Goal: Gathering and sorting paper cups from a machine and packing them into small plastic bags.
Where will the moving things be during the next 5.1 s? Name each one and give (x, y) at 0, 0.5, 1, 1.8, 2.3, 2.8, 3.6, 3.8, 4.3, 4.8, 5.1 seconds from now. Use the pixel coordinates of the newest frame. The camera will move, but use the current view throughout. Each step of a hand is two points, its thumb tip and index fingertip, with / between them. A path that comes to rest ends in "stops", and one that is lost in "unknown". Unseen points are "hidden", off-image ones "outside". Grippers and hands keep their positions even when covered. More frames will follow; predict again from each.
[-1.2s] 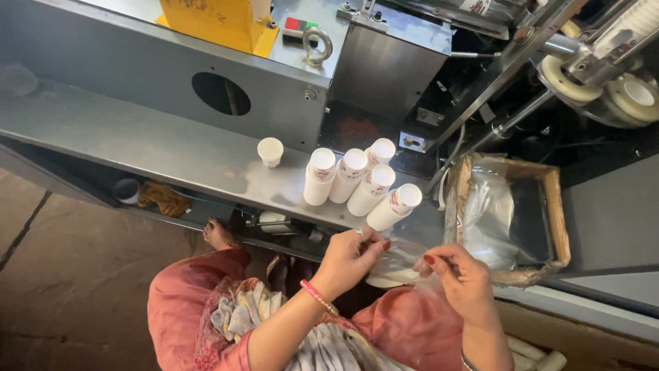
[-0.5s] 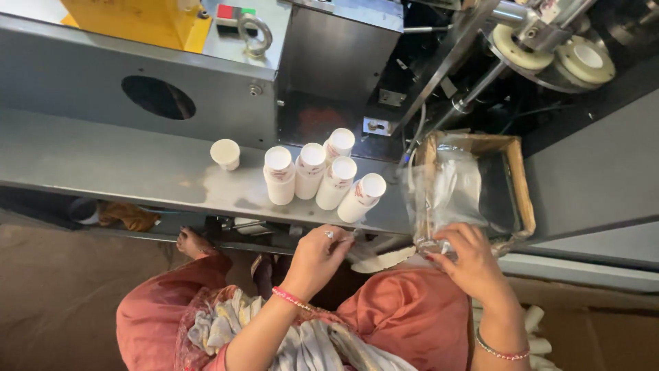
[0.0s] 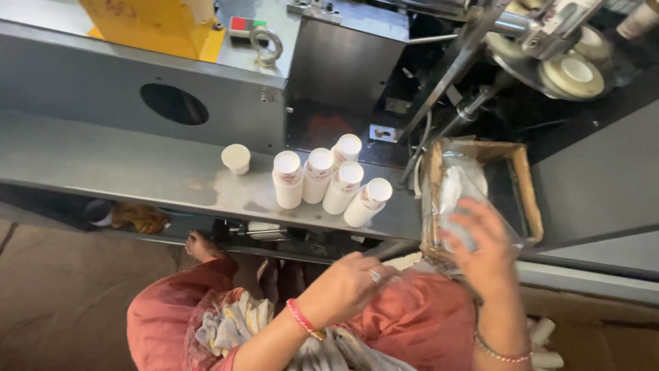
stack of white paper cups: (367, 203) (367, 203) (367, 203) (373, 251) (374, 311) (405, 321) (439, 302) (545, 282) hidden hidden hidden
small clear plastic bag: (453, 229) (407, 296) (417, 288) (411, 258) (373, 301) (407, 313) (443, 297) (544, 281) hidden hidden hidden
left hand: (375, 285)/(389, 270) (376, 258)/(388, 244) (396, 275)/(381, 277) (348, 235)/(350, 236) (373, 238)/(375, 234) (419, 317)/(426, 298) (412, 281)/(409, 275) (387, 256)/(385, 262) (379, 262)/(375, 267) (383, 263)/(377, 269) (376, 262)/(369, 268)
right hand: (446, 236)/(452, 219) (408, 269)/(406, 274) (386, 241)/(386, 242) (379, 225)/(377, 222) (380, 262)/(380, 260) (424, 244)/(426, 240) (476, 305)/(482, 289) (561, 289)/(571, 288) (450, 243)/(453, 236) (465, 238)/(469, 229) (467, 225)/(469, 222)

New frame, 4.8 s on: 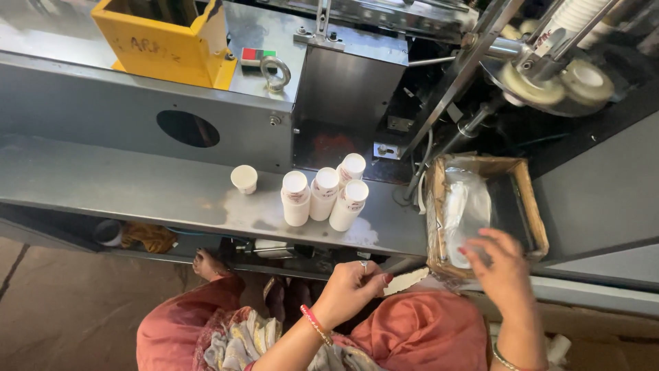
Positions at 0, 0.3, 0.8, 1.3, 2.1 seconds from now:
small clear plastic bag: (468, 229) (465, 235) (398, 267) (420, 293) (434, 319)
left hand: (388, 277)/(382, 283) (381, 276)/(374, 283) (385, 265)/(383, 259) (391, 281)/(392, 279) (388, 271)/(397, 255)
right hand: (469, 251)/(473, 242) (470, 238)/(472, 235) (400, 286)/(399, 276) (450, 256)/(451, 250) (411, 288)/(405, 285)

